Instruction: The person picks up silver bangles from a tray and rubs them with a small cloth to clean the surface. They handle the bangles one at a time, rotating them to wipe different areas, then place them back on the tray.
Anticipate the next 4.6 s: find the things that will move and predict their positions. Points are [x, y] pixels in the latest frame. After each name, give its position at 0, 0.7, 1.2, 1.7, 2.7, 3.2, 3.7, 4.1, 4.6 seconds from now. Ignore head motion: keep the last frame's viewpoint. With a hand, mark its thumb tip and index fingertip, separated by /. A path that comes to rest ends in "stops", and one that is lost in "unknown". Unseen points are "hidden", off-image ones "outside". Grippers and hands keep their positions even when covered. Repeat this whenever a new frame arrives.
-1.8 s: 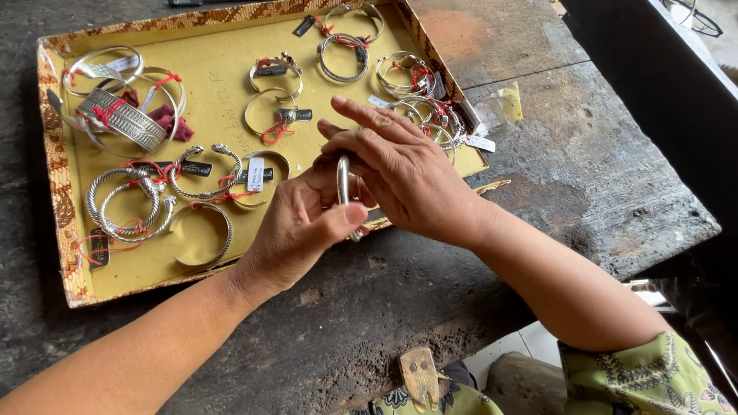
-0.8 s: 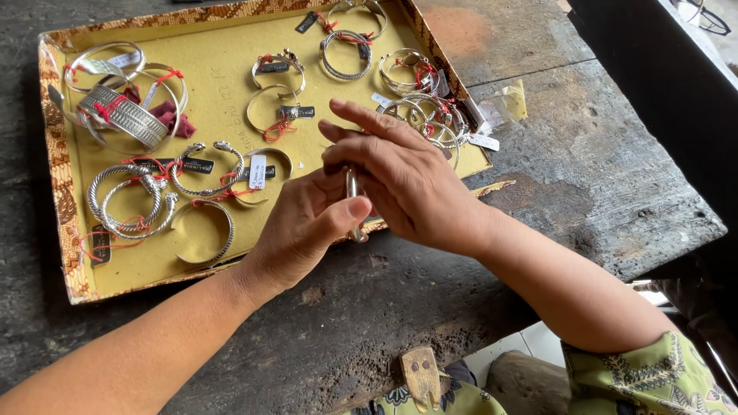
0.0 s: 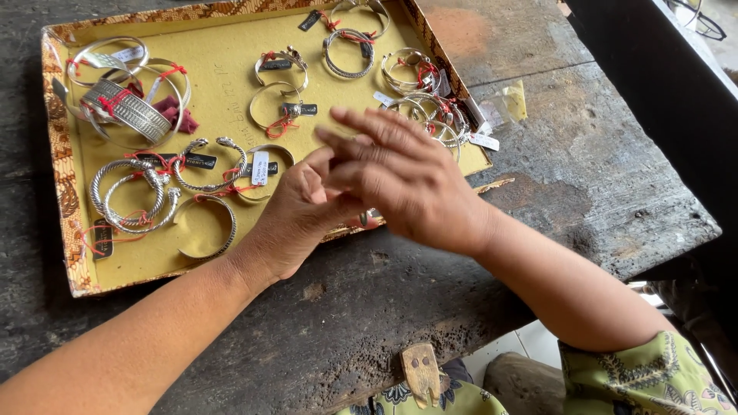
smooth silver open bangle with ball ends: [364, 216] [369, 180] hidden hidden [367, 188] [366, 191] [365, 193] [372, 184] [367, 188]
small maroon polishing cloth: hidden [352, 160] hidden hidden [351, 168] [352, 172] [353, 175] stops
left hand: [372, 200]/[378, 163] [388, 217]/[382, 145] [382, 211]/[377, 160] [379, 211]/[374, 162] [387, 225]/[374, 157] [381, 215]/[381, 166] [382, 217]/[362, 149] [385, 215]/[383, 149] [376, 215]/[383, 163]
right hand: [335, 191]/[328, 181] [373, 152]/[337, 150] [355, 185]/[328, 185] [348, 183]/[322, 190] [368, 160]/[339, 169] [346, 191]/[327, 196] [343, 171]/[326, 177] [360, 187]/[329, 155] [352, 166]/[324, 160]

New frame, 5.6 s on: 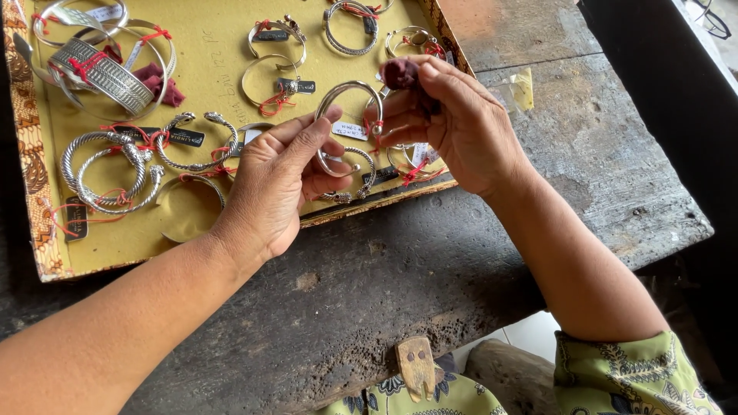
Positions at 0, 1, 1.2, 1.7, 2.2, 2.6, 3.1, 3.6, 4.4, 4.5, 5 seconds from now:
smooth silver open bangle with ball ends: [349, 127] [362, 141] [359, 152] [375, 159] [370, 156] [366, 163] [381, 155] [380, 149] [378, 164] stops
small maroon polishing cloth: [406, 81] [353, 105] [350, 106] [352, 131] [360, 120] [363, 114] [378, 122] [383, 116] [398, 135] [397, 136] [366, 143]
left hand: [329, 120]/[342, 115] [360, 157]/[377, 149] [367, 162]/[380, 158] [364, 169]/[378, 161] [365, 177]/[381, 187] [384, 176]/[371, 208] [388, 166]/[379, 191] [380, 157]/[384, 153] [369, 150]/[381, 114] [383, 160]/[388, 114] [390, 208]/[390, 115]
right hand: [424, 72]/[385, 73] [363, 105]/[377, 91] [386, 102]/[365, 101] [357, 135]/[357, 121] [374, 121]/[372, 112] [380, 116]/[374, 103] [391, 114]/[376, 105] [394, 110]/[381, 106] [380, 130]/[369, 125] [384, 128]/[367, 128] [365, 137]/[393, 135]

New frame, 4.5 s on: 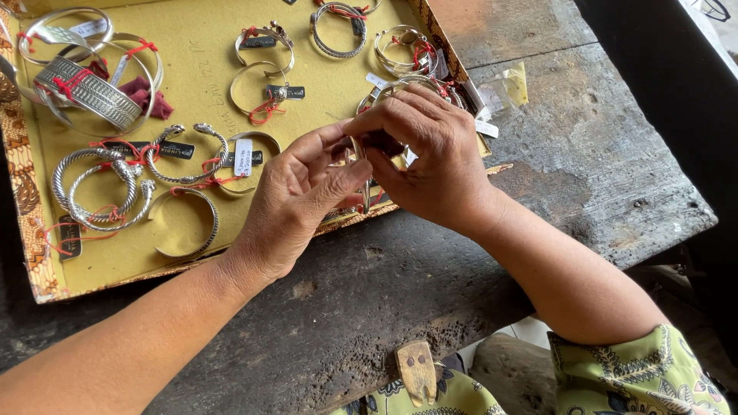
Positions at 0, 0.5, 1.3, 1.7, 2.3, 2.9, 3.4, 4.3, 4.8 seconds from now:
smooth silver open bangle with ball ends: [363, 173] [365, 175] [347, 179] [352, 172] [360, 166] [350, 154] [352, 126] [372, 157] [361, 146]
small maroon polishing cloth: [381, 143] [351, 150] [364, 151] [351, 149] [348, 152] [338, 172] [339, 142] [361, 116] [346, 124]
left hand: [366, 169]/[372, 120] [376, 216]/[372, 121] [358, 178]/[373, 147] [356, 194]/[370, 137] [374, 192]/[348, 108] [370, 192]/[337, 109] [364, 167]/[321, 97] [368, 187]/[358, 184] [351, 170]/[350, 160]
right hand: [367, 135]/[348, 136] [349, 144]/[377, 141] [349, 140]/[363, 146] [363, 146]/[388, 151] [363, 152]/[370, 149] [355, 173]/[367, 162] [354, 147]/[379, 137] [375, 113]/[390, 116] [360, 130]/[385, 133]

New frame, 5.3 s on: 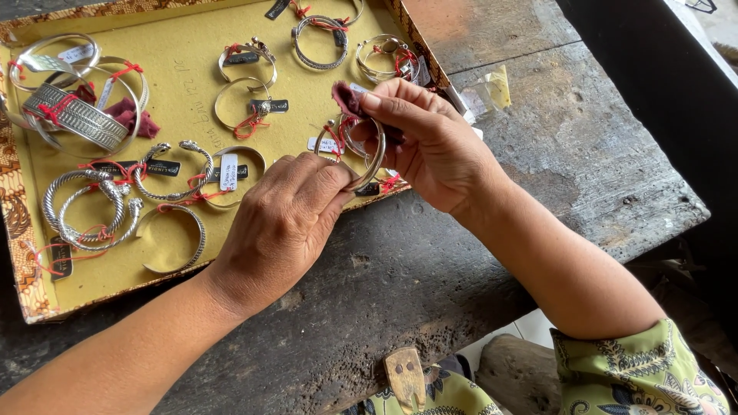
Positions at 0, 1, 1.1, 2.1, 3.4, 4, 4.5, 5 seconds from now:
smooth silver open bangle with ball ends: [351, 153] [349, 151] [344, 146] [338, 141] [338, 143] hidden hidden [372, 152]
small maroon polishing cloth: [352, 101] [365, 106] [357, 101] [323, 107] [319, 108] [309, 144] [322, 129] [347, 117]
left hand: [353, 188]/[350, 183] [337, 173]/[351, 175] [334, 169]/[349, 173] [334, 162]/[342, 177] [337, 163]/[346, 172] [335, 169]/[340, 187] [345, 173]/[356, 179] [364, 176]/[363, 185]
right hand: [368, 102]/[375, 106] [365, 120]/[365, 122] [359, 114]/[356, 125] [342, 108]/[321, 85] [338, 107]/[311, 98] [330, 145]/[295, 129] [349, 129]/[311, 131] [373, 102]/[327, 119]

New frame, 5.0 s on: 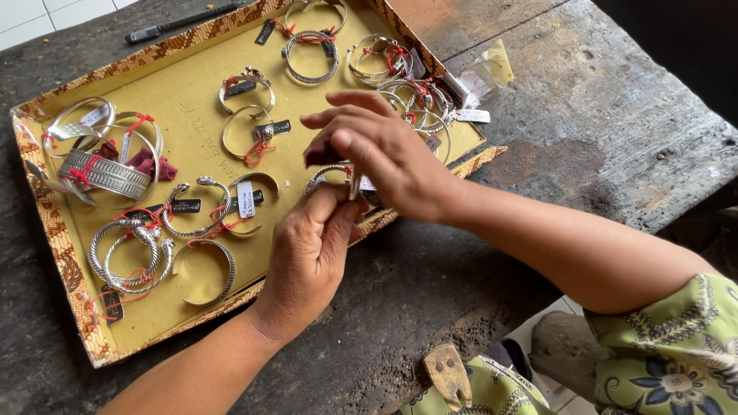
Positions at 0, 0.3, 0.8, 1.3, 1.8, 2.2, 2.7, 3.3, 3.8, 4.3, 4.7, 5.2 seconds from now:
smooth silver open bangle with ball ends: [355, 179] hidden hidden hidden hidden [367, 184] [368, 173] [380, 170] [390, 168] [390, 195] [405, 189] [404, 171]
small maroon polishing cloth: [322, 151] [316, 183] [326, 187] [329, 176] [332, 164] [334, 154] [343, 181] [368, 151] [386, 129] [380, 183] [395, 165] [398, 143]
left hand: [352, 203]/[354, 210] [350, 206]/[355, 202] [358, 208]/[362, 214] [359, 215]/[361, 212] [363, 215]/[366, 221] [372, 212]/[372, 215] [371, 212]/[378, 197] [381, 217]/[385, 215] [380, 208]/[400, 208] [390, 213]/[400, 208] [400, 219]/[409, 216] [398, 205]/[403, 209]
right hand: [340, 135]/[306, 154] [331, 181]/[297, 175] [341, 190]/[321, 184] [341, 210]/[314, 190] [339, 208]/[304, 182] [358, 146]/[318, 153] [371, 179]/[319, 162] [362, 183]/[346, 186] [380, 86]/[362, 160] [376, 163]/[394, 172] [398, 124]/[392, 168] [386, 96]/[376, 167]

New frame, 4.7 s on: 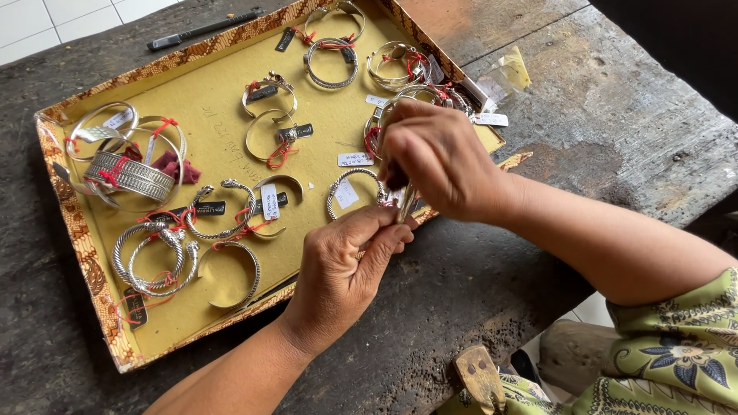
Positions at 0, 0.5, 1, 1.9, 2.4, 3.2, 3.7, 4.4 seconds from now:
smooth silver open bangle with ball ends: [406, 198] [405, 181] [401, 187] [396, 202] [398, 176] [394, 185] [391, 191] hidden
small maroon polishing cloth: [395, 175] [398, 154] [391, 161] [382, 188] [392, 146] [381, 160] [373, 170] [347, 183]
left hand: [401, 227]/[409, 225] [398, 214]/[404, 218] [396, 218]/[402, 222] [399, 216]/[401, 217] [392, 211]/[399, 215] [383, 210]/[390, 220] [388, 213]/[395, 217] [381, 207]/[390, 219]
right hand: [399, 136]/[392, 178] [387, 110]/[376, 178] [375, 115]/[372, 185] [381, 170]/[389, 186] [380, 106]/[367, 170] [359, 186]/[369, 188] [390, 150]/[372, 178] [371, 178]/[358, 184]

